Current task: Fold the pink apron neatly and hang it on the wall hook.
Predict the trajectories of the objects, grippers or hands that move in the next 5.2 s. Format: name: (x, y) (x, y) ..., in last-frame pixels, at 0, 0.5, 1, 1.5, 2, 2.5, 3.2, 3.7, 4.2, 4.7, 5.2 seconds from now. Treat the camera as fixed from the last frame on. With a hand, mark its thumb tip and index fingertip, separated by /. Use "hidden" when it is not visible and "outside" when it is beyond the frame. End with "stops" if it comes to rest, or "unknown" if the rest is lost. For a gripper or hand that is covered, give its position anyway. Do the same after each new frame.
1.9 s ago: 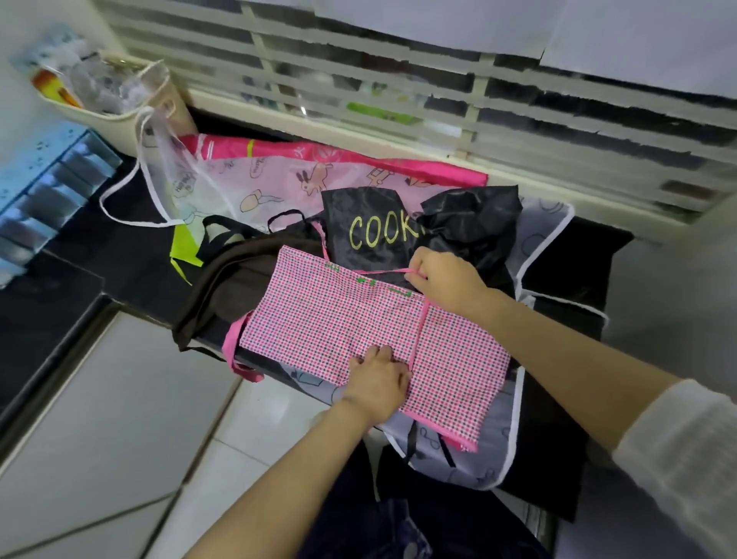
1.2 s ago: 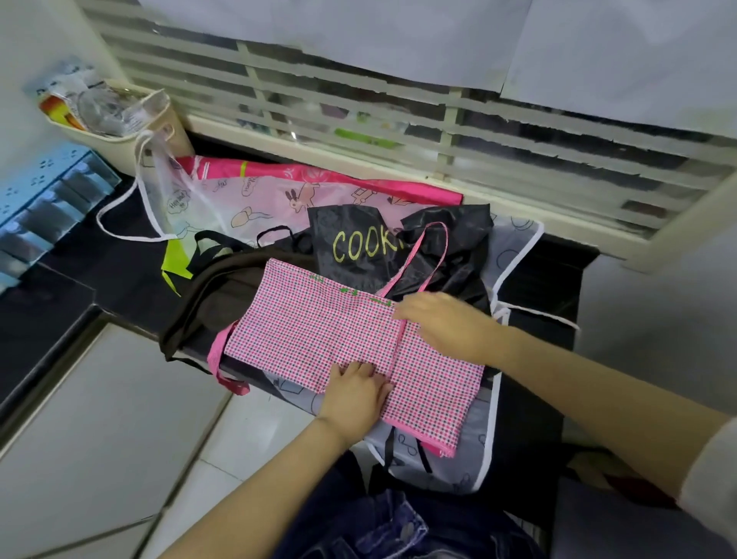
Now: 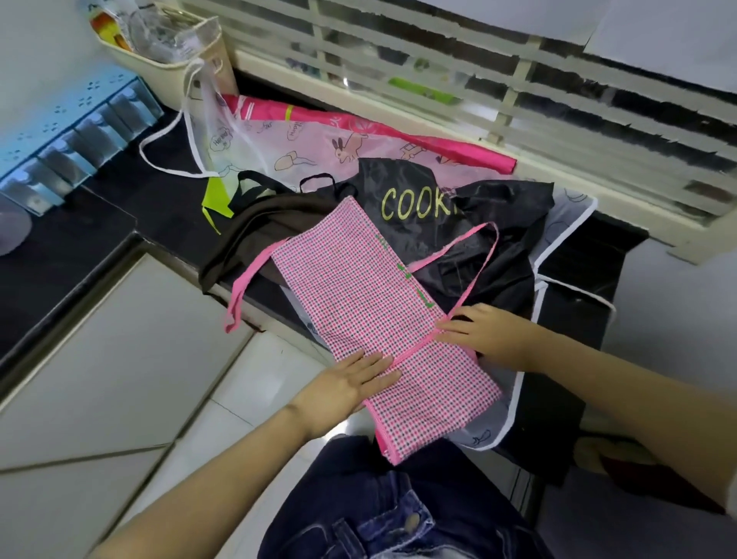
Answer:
pink checkered apron: (382, 325) (360, 294) (347, 285) (346, 295) (336, 295) (342, 293) (336, 292) (342, 301) (340, 293) stops
left hand: (360, 410)/(394, 373) (339, 349)/(354, 351) (332, 329)/(325, 341) (307, 319)/(309, 323) (296, 317)/(295, 320) (282, 267)/(277, 279) (274, 266)/(267, 272) (274, 263)/(264, 270) (263, 194)/(257, 195) (291, 256)/(272, 249) (270, 258)/(278, 256)
right hand: (486, 344)/(434, 332) (429, 342)/(427, 326) (394, 292)/(397, 299) (385, 284)/(402, 285) (387, 287)/(397, 288) (355, 255)/(375, 256) (355, 225)/(339, 217) (327, 286)/(310, 254) (329, 288)/(310, 255) (340, 246)/(336, 222) (346, 217)/(345, 221)

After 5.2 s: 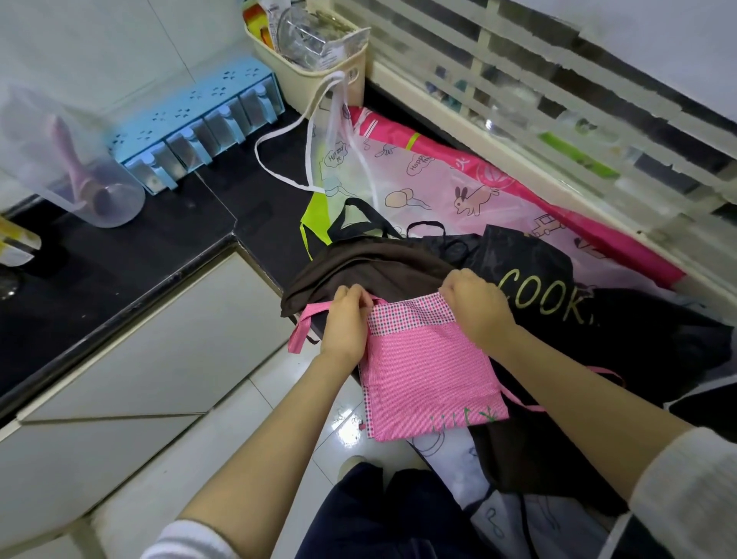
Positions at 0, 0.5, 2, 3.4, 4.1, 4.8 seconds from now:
pink checkered apron: (428, 369) (425, 366) (434, 383) (424, 370) (429, 377) (432, 377)
left hand: (360, 307)/(369, 310) (352, 321)/(367, 308) (400, 423)/(405, 426) (363, 355)/(368, 378) (425, 389)/(415, 382) (435, 413)/(425, 350)
right hand: (453, 285)/(449, 287) (424, 348)/(420, 303) (478, 423)/(485, 426) (472, 352)/(476, 347) (469, 357)/(481, 368) (467, 442)/(469, 376)

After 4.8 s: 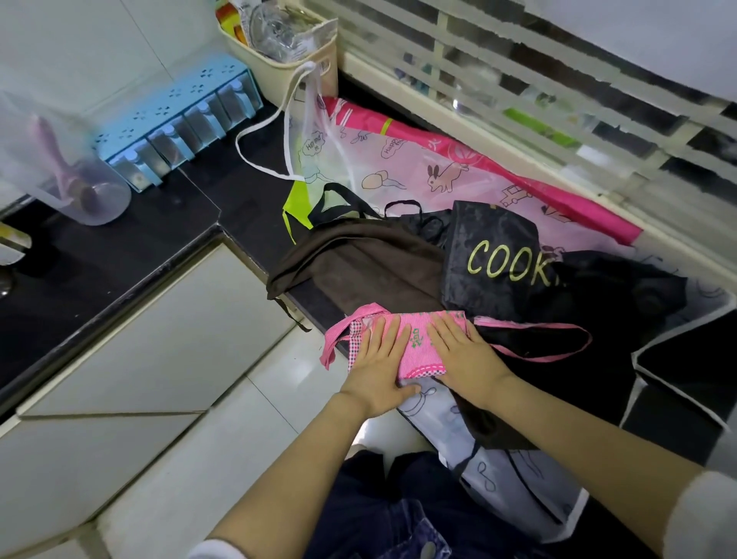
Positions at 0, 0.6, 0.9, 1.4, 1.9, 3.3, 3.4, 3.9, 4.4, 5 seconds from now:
pink checkered apron: (415, 346) (469, 287) (440, 367) (440, 378) (439, 379) (438, 375) (436, 372) (426, 353) stops
left hand: (418, 378)/(406, 319) (442, 290)/(462, 268) (406, 361)/(442, 342) (417, 372)/(429, 346) (416, 373)/(426, 349) (424, 410)/(449, 374) (424, 407)/(448, 373) (413, 353)/(400, 379) (405, 328)/(398, 337) (404, 345)/(408, 332)
right hand: (451, 404)/(450, 344) (497, 309)/(466, 308) (458, 432)/(437, 402) (445, 322)/(450, 296) (465, 290)/(471, 292) (453, 422)/(450, 379) (451, 443)/(440, 384) (439, 348)/(448, 351) (430, 337)/(453, 338) (430, 331)/(452, 331)

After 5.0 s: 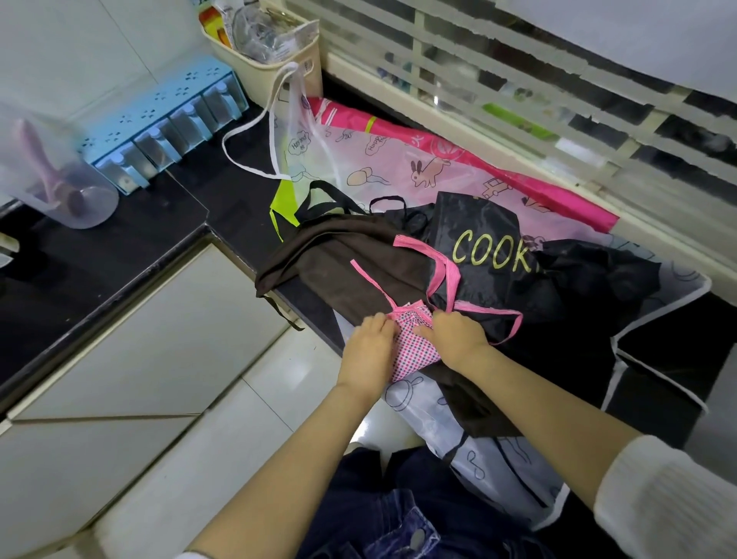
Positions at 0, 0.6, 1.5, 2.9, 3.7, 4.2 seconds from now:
pink checkered apron: (411, 340) (413, 341) (421, 342) (433, 354) (437, 340) (439, 386)
left hand: (390, 337)/(394, 324) (396, 347)/(393, 333) (409, 332)/(399, 315) (419, 343)/(405, 329) (420, 331)/(428, 325) (412, 370)/(431, 369)
right hand: (415, 322)/(438, 321) (450, 377)/(450, 385) (426, 365)/(440, 360) (446, 367)/(448, 351) (472, 372)/(466, 378) (478, 355)/(494, 364)

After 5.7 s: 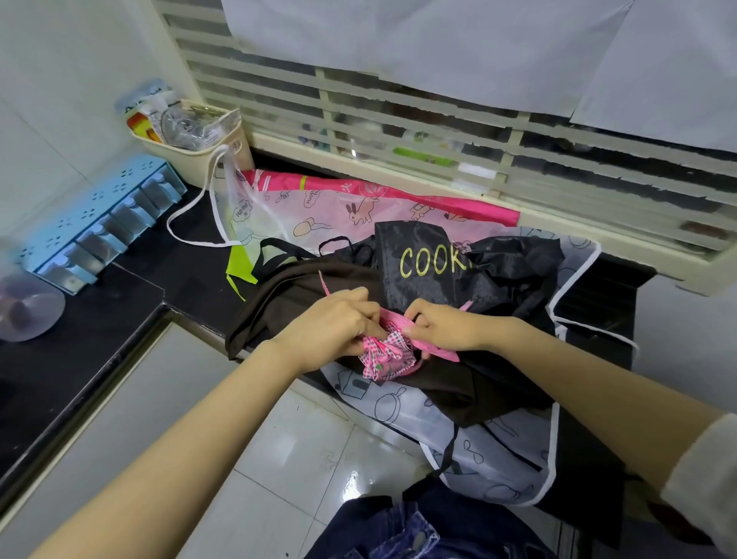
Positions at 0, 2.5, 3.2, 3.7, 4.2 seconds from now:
pink checkered apron: (388, 353) (359, 374) (365, 358) (363, 360) (359, 355)
left hand: (360, 348)/(385, 339) (346, 367)/(347, 343) (354, 342)/(348, 325) (342, 354)/(347, 354) (344, 368)/(348, 383)
right hand: (400, 329)/(406, 327) (349, 346)/(349, 344) (355, 342)/(370, 331) (354, 360)/(364, 341) (370, 345)/(377, 337)

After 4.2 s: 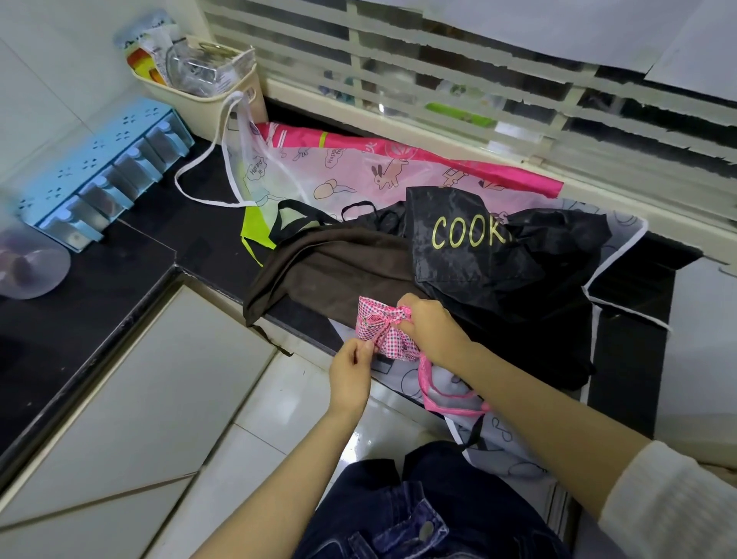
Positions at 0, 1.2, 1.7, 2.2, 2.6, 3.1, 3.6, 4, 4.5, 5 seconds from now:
pink checkered apron: (387, 328) (409, 339) (409, 337) (405, 332) (401, 338) (405, 338) (403, 357) (407, 357) (403, 316) (423, 346)
left hand: (370, 341)/(375, 357) (393, 316)/(388, 323) (394, 313)/(394, 321) (397, 312)/(396, 325) (392, 359)/(398, 367) (403, 359)/(394, 357) (400, 300)/(397, 305) (382, 330)/(382, 336) (380, 341)/(387, 343) (398, 371)/(397, 370)
right hand: (398, 319)/(405, 310) (407, 326)/(415, 316) (413, 314)/(400, 303) (400, 343)/(402, 295) (410, 337)/(422, 314) (417, 338)/(427, 328) (414, 356)/(416, 344) (431, 355)/(420, 345) (423, 305)/(440, 320) (433, 323)/(448, 328)

